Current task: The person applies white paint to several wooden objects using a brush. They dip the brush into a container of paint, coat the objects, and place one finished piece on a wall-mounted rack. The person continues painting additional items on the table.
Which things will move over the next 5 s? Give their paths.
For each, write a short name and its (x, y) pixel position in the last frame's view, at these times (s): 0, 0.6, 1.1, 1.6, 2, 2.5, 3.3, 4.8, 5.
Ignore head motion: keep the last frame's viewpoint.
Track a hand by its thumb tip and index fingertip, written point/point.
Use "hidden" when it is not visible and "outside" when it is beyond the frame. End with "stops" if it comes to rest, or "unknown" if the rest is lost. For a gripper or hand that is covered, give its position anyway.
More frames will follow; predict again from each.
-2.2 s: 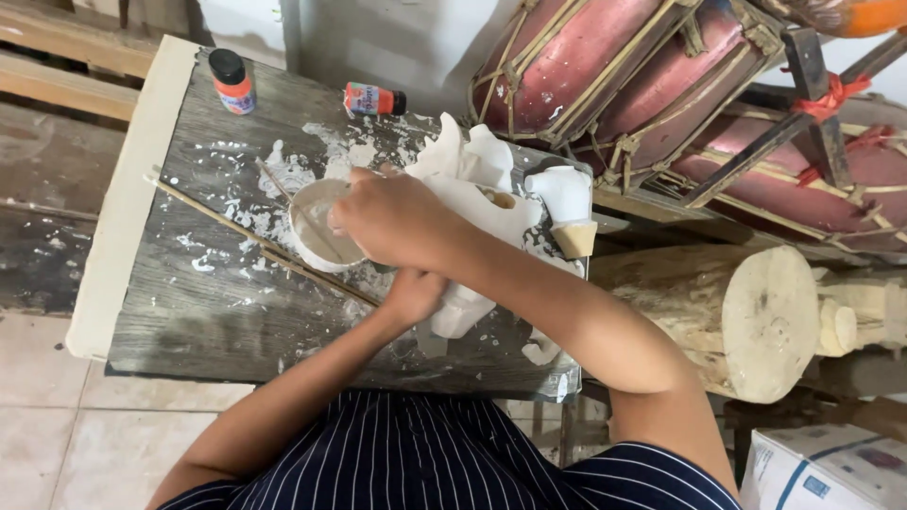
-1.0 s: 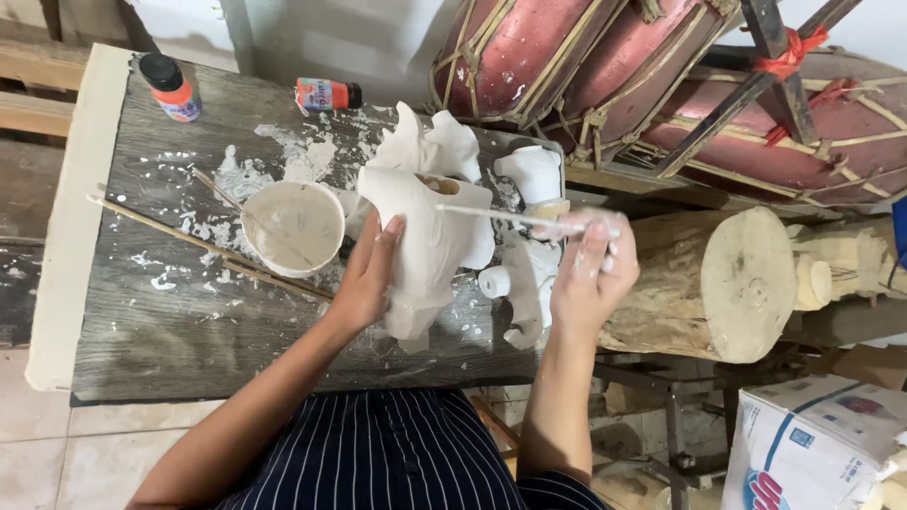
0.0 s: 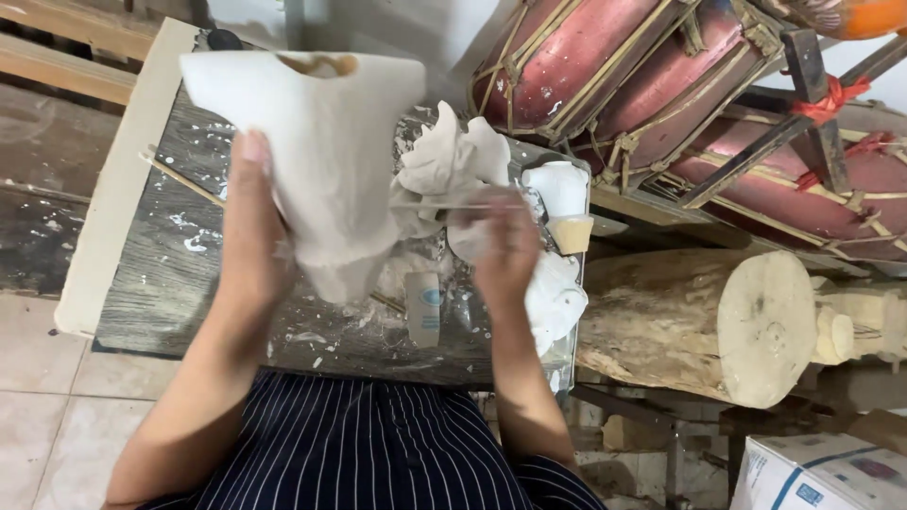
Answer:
white wooden puppet torso: (326, 163) (256, 109) (318, 120) (362, 182) (362, 200) (366, 204) (360, 188) (441, 207) (447, 205)
thin paintbrush: (446, 207) hidden hidden (483, 268) (476, 301) (467, 264) (468, 259) (513, 284) (524, 276)
white plastic paint cup: (348, 204) (381, 202) (445, 256) (450, 247) (456, 268) (483, 266) stops
left hand: (255, 124)/(296, 84) (144, 49)/outside (261, 87)/(290, 47) (312, 162)/(312, 151) (314, 183)/(318, 165) (319, 183)/(326, 171) (307, 176)/(307, 157) (394, 166)/(387, 148) (421, 151)/(407, 122)
right hand: (500, 202)/(467, 204) (412, 236)/(407, 234) (483, 279)/(469, 281) (484, 266)/(476, 271) (482, 301)/(475, 303) (471, 266)/(477, 277) (469, 258)/(488, 285) (616, 333)/(581, 317) (655, 310)/(611, 297)

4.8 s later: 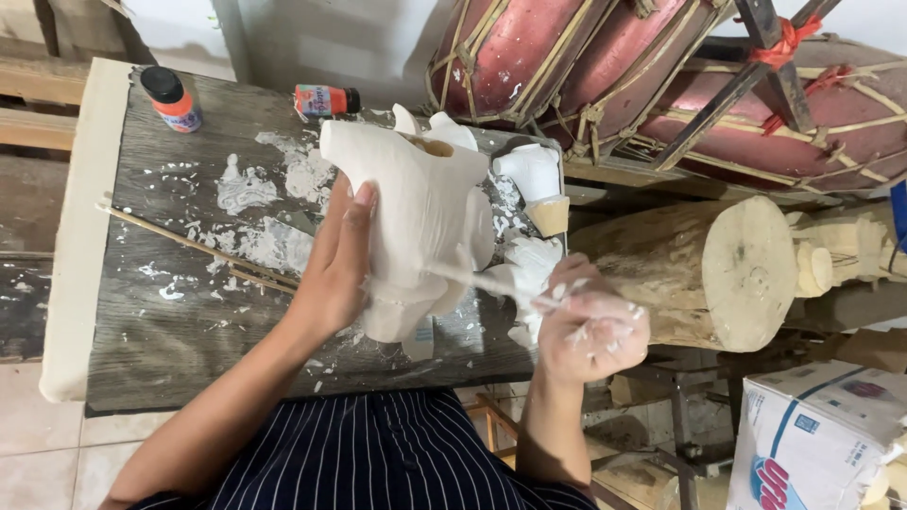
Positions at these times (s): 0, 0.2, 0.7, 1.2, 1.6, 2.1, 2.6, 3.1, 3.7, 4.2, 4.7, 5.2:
white wooden puppet torso: (411, 224) (416, 224) (423, 229) (426, 235) (422, 228) (423, 237) (427, 244) (418, 240) (416, 238) (420, 249) (393, 231) (362, 222)
thin paintbrush: (496, 286) (504, 279) (511, 271) (558, 211) (481, 316) (508, 245) (560, 210) (501, 301) (487, 323) (530, 231) (535, 270) hidden
left hand: (355, 196)/(347, 170) (378, 180)/(361, 144) (389, 180)/(374, 148) (387, 200)/(368, 178) (384, 184)/(367, 160) (373, 199)/(365, 184) (375, 198)/(373, 190) (367, 192)/(365, 189) (361, 188)/(364, 183) (370, 196)/(367, 197) (348, 186)/(358, 170) (298, 185)/(305, 164)
right hand: (601, 321)/(567, 309) (635, 296)/(592, 287) (569, 312)/(562, 312) (661, 226)/(620, 223) (568, 352)/(558, 343) (638, 320)/(589, 299) (674, 235)/(630, 228) (613, 325)/(584, 314) (557, 367)/(561, 372) (654, 264)/(624, 250) (626, 273)/(583, 273) (424, 289)/(415, 280)

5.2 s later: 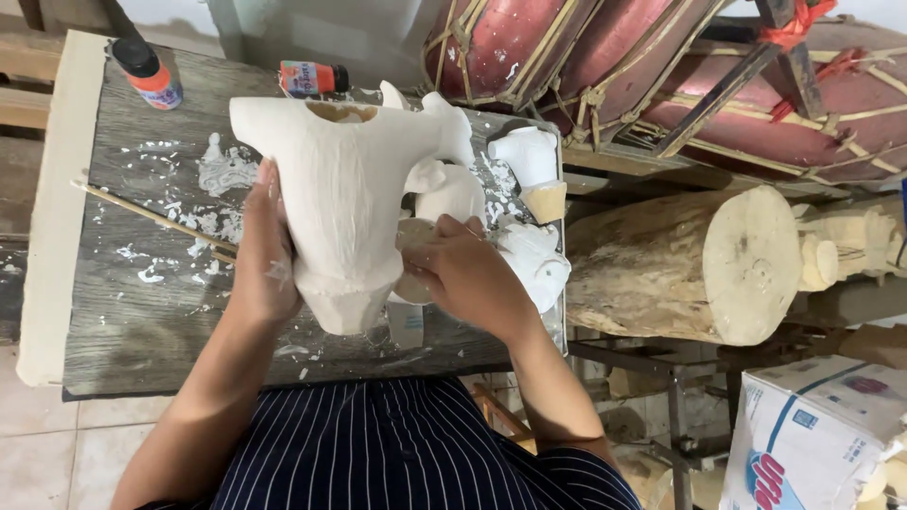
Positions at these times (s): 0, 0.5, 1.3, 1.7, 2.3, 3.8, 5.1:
white wooden puppet torso: (343, 205) (352, 206) (377, 229) (370, 219) (373, 220) (379, 212) (27, 114)
thin paintbrush: hidden hidden (519, 222) (477, 272) (491, 285) (525, 283) (433, 275)
long bamboo stick: (206, 238) (206, 238) (206, 238) (206, 238) (206, 238) (206, 238) (262, 258)
left hand: (270, 164)/(284, 144) (264, 142)/(325, 126) (300, 152)/(351, 142) (295, 133)/(365, 125) (298, 152)/(361, 145) (305, 117)/(373, 121) outside/(14, 37)
right hand: (411, 277)/(403, 267) (429, 271)/(422, 283) (613, 220)/(569, 223) (574, 332)/(546, 312) (616, 330)/(574, 317) (626, 317)/(589, 298) (309, 285)/(305, 280)

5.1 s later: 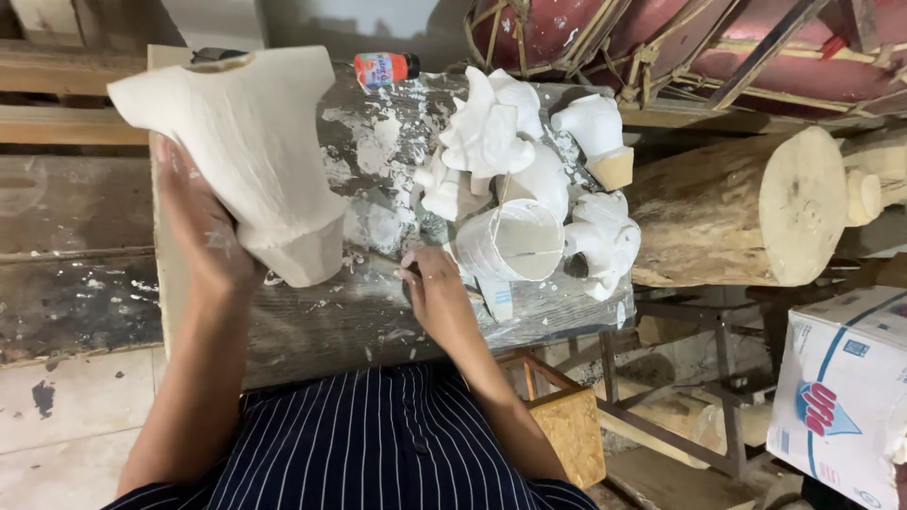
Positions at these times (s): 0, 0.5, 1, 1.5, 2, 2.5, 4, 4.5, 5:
white wooden puppet torso: (258, 159) (80, 82) (80, 55) (247, 61) (369, 83) (371, 75) (349, 11) outside outside
long bamboo stick: (376, 256) (361, 225) (355, 224) (441, 273) (466, 282) (424, 230) (384, 299) (302, 368) outside
left hand: (169, 148)/(233, 86) outside outside (85, 84)/outside (273, 71)/(291, 28) (299, 48)/(338, 12) outside (165, 254)/outside outside
right hand: (409, 276)/(406, 272) (439, 285)/(433, 267) (449, 295)/(441, 281) (500, 324)/(496, 311) (492, 326)/(489, 314) (426, 243)/(412, 231) (363, 201)/(342, 187) (217, 250)/(209, 272) outside

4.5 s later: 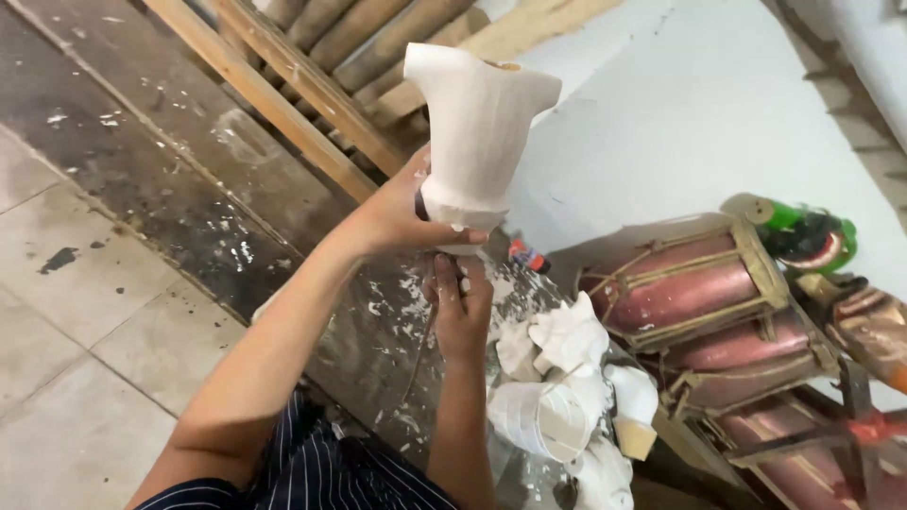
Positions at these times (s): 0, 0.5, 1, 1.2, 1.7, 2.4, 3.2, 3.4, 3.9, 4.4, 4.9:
white wooden puppet torso: (475, 142) outside outside outside outside hidden hidden hidden hidden hidden hidden
long bamboo stick: (424, 347) (218, 255) outside outside outside outside hidden hidden hidden hidden hidden
left hand: (481, 235)/(464, 137) (232, 76)/(225, 44) outside outside outside unknown
right hand: (446, 254)/(427, 261) (220, 141)/(205, 157) outside outside outside outside outside outside outside outside outside

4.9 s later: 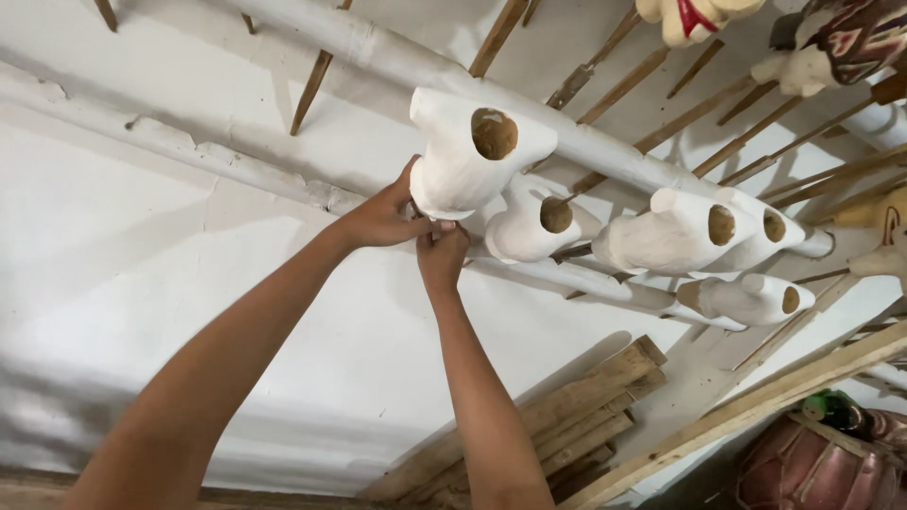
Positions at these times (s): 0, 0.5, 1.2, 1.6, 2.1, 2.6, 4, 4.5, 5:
white wooden puppet torso: (468, 153) (459, 166) (461, 170) (460, 167) (459, 194) (459, 194) hidden hidden hidden
left hand: (436, 225)/(437, 158) (431, 236)/(426, 149) (423, 240)/(434, 180) (422, 242)/(426, 181) (410, 251)/(393, 218) (463, 381)/(462, 343) outside outside outside
right hand: (428, 223)/(427, 230) (424, 226)/(421, 232) (424, 232)/(420, 231) (425, 238)/(423, 226) (425, 254)/(424, 246) (460, 367)/(463, 342) outside outside outside

